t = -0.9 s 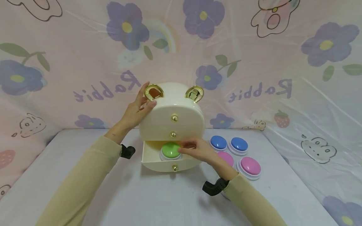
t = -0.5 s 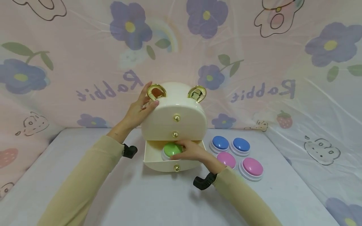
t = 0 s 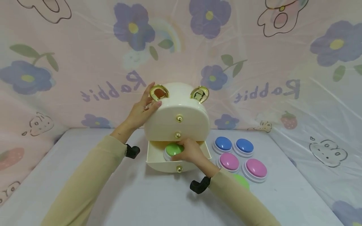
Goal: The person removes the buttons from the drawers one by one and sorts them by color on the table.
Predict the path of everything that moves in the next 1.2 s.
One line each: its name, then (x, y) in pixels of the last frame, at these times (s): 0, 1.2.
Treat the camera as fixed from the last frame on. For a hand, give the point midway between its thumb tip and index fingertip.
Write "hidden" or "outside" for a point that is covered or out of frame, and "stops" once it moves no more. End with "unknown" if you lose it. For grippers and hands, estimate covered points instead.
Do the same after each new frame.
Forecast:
green push button: (174, 151) (191, 147)
right hand: (174, 155) (193, 144)

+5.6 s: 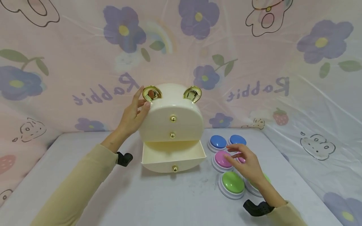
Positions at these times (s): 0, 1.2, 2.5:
cream drawer with gold knob: (174, 159) (173, 159) (171, 148)
right hand: (229, 153) (176, 171) (172, 150)

